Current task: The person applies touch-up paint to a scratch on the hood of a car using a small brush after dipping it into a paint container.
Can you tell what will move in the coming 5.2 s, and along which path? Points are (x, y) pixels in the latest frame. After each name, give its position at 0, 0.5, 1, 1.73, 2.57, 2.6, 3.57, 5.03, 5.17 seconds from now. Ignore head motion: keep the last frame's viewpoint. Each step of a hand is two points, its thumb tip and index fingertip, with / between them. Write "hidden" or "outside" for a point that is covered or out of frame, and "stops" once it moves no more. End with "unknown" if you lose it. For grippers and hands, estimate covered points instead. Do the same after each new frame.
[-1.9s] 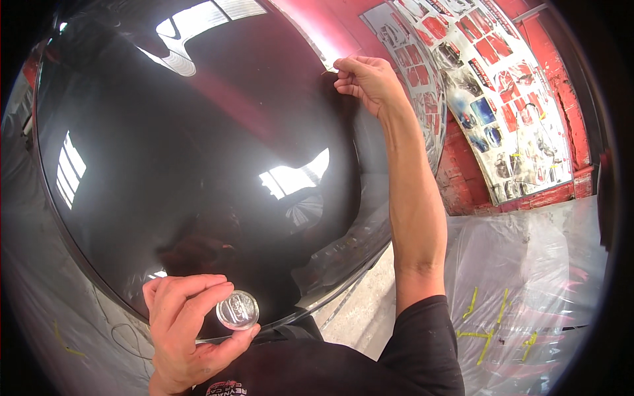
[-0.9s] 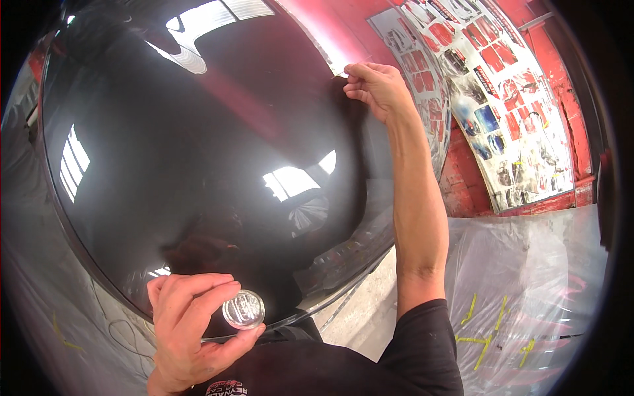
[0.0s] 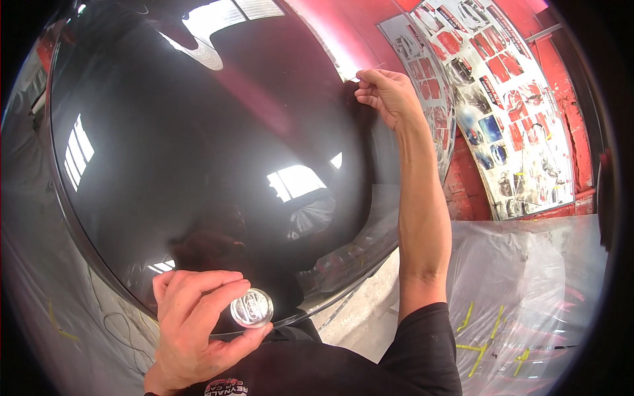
small round metal paint container: (252, 308) (251, 307) (248, 304) (279, 307) (277, 307) (275, 307) (253, 293) (248, 292) (247, 292)
thin touch-up brush: (363, 73) (362, 74) (410, 109) (325, 313) (329, 323) (328, 323) (401, 245) (397, 108) (397, 107)
left hand: (259, 325)/(243, 292) (256, 324)/(239, 293) (255, 319)/(239, 287) (283, 321)/(275, 288) (279, 323)/(272, 291) (277, 322)/(270, 290) (259, 310)/(249, 274) (253, 311)/(241, 273) (253, 311)/(241, 272)
right hand: (361, 71)/(360, 76) (362, 72)/(360, 77) (416, 112)/(407, 118) (315, 310)/(322, 304) (317, 320)/(327, 314) (316, 321)/(326, 314) (406, 245)/(403, 245) (396, 105)/(391, 112) (396, 105)/(391, 113)

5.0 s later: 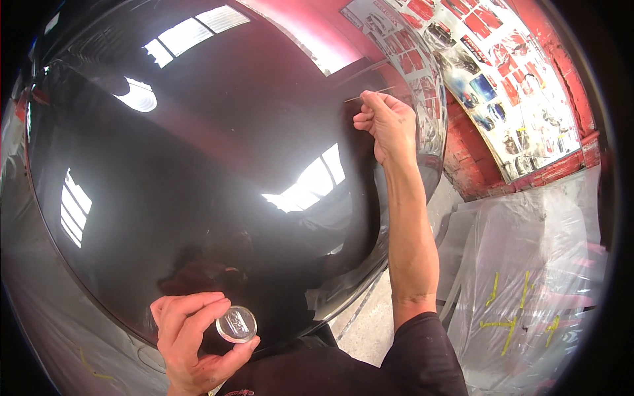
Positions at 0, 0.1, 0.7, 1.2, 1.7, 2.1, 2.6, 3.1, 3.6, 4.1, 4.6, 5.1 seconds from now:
thin touch-up brush: (369, 94) (369, 93) (368, 94) (371, 94) (392, 104) (404, 157) (390, 93) (367, 82) (366, 85) (368, 85) stops
right hand: (367, 91)/(364, 100) (367, 91)/(364, 101) (367, 91)/(363, 101) (370, 91)/(367, 100) (392, 102)/(385, 107) (405, 156)/(395, 162) (392, 90)/(384, 97) (367, 79)/(361, 87) (367, 82)/(362, 88) (368, 80)/(364, 88) stops

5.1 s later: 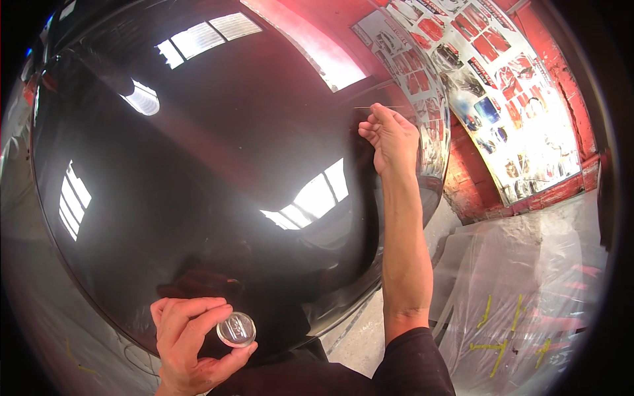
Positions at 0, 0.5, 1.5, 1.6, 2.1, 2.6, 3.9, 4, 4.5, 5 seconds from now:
small round metal paint container: (236, 330) (241, 321) (270, 316) (273, 314) (274, 312) (268, 314) (238, 336) stops
thin touch-up brush: (378, 107) (324, 267) (300, 325) (304, 326) (304, 324) (336, 276) (313, 66) (315, 66) (308, 67) (306, 66)
left hand: (246, 345)/(226, 316) (249, 337)/(232, 309) (271, 327)/(264, 300) (272, 325)/(267, 297) (280, 321)/(269, 296) (275, 328)/(261, 300) (246, 350)/(222, 320) (246, 351)/(223, 320) (246, 347)/(222, 319) (241, 351)/(218, 318)
right hand: (379, 104)/(374, 111) (333, 264)/(331, 267) (295, 329)/(299, 316) (298, 328)/(303, 316) (296, 322)/(300, 312) (337, 274)/(340, 265) (309, 62)/(312, 69) (310, 63)/(313, 70) (306, 64)/(308, 72) (304, 64)/(306, 71)

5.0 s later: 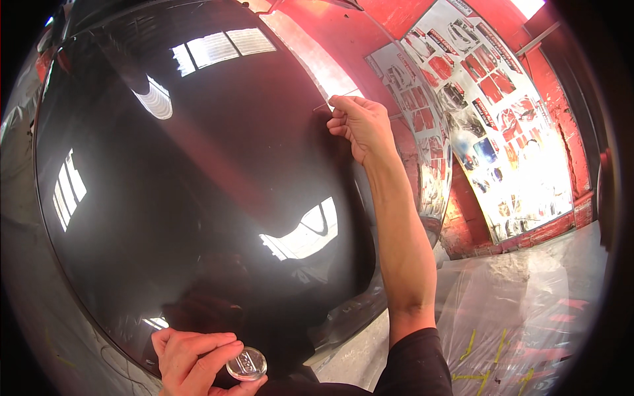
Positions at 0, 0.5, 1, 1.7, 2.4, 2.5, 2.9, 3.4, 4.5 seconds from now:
small round metal paint container: (247, 364) (247, 366) (248, 367) (243, 365) (238, 362) (238, 359) (254, 351) (249, 355) (245, 354)
thin touch-up brush: (335, 100) (335, 101) (335, 100) (335, 100) (389, 114) (401, 144) (424, 237) (363, 96) (344, 94)
right hand: (334, 98)/(333, 105) (334, 98)/(334, 105) (335, 98)/(334, 105) (336, 97)/(335, 105) (393, 114)/(386, 120) (409, 143)/(400, 150) (421, 234)/(416, 238) (365, 93)/(361, 98) (343, 90)/(341, 96)

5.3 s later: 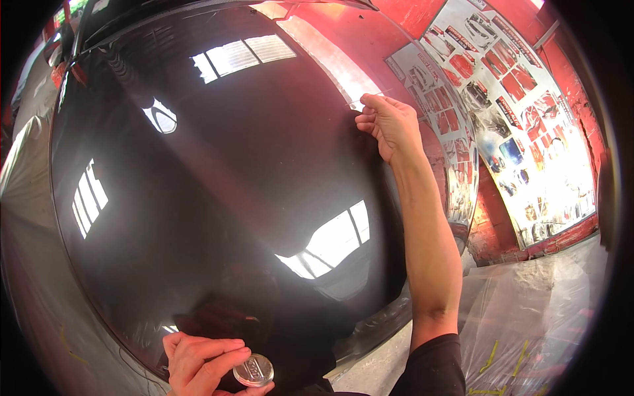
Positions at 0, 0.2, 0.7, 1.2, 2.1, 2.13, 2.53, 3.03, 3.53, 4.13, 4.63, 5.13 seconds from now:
small round metal paint container: (254, 370) (253, 370) (234, 369) (239, 365) (251, 363) (250, 364) (251, 370) (244, 369) (229, 362) (183, 354) (186, 373) (179, 371)
thin touch-up brush: (366, 99) (380, 100) hidden hidden (296, 382) (296, 384) (292, 388) (285, 382) (262, 377) (340, 90) (339, 102) (326, 88)
left hand: (259, 381)/(245, 357) (258, 380)/(245, 357) (241, 380)/(224, 358) (250, 376)/(230, 355) (262, 373)/(241, 350) (262, 374)/(240, 352) (260, 379)/(236, 357) (255, 379)/(228, 356) (242, 375)/(216, 350) (202, 365)/(171, 340) (201, 384)/(168, 356) (197, 382)/(162, 357)
right hand: (366, 96)/(364, 103) (380, 96)/(376, 101) (457, 275)/(448, 282) (422, 334)/(412, 337) (282, 376)/(277, 378) (281, 378)/(275, 380) (277, 382)/(270, 385) (278, 374)/(268, 379) (261, 373)/(256, 375) (344, 88)/(334, 101) (344, 98)/(338, 110) (327, 85)/(323, 97)

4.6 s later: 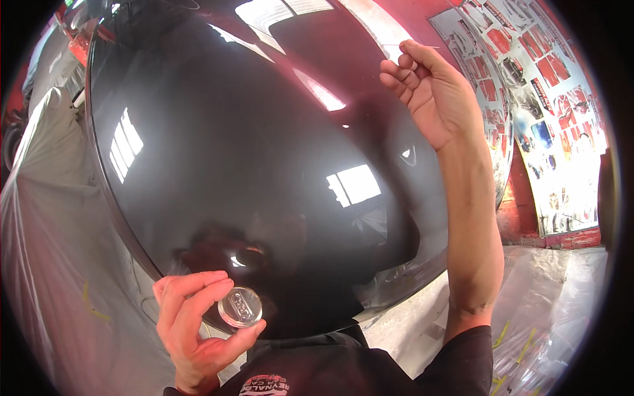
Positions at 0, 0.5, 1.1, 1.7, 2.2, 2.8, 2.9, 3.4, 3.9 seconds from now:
small round metal paint container: (240, 308) (229, 307) (229, 289) (239, 247) (240, 247) (245, 243) (243, 245) (234, 253) (206, 272)
thin touch-up brush: (408, 46) (394, 34) (376, 12) (285, 196) (281, 198) (280, 202) (279, 202) (357, 80) (363, 9)
left hand: (253, 321)/(222, 289) (246, 319)/(213, 292) (245, 302)/(211, 276) (252, 267)/(219, 230) (257, 266)/(222, 230) (261, 263)/(227, 225) unknown
right hand: (413, 43)/(407, 53) (395, 31)/(390, 41) (374, 9)/(374, 15) (279, 205)/(285, 217) (279, 209)/(277, 213) (276, 212)/(275, 216) (275, 214)/(274, 217) (354, 74)/(345, 86) (363, 4)/(364, 13)

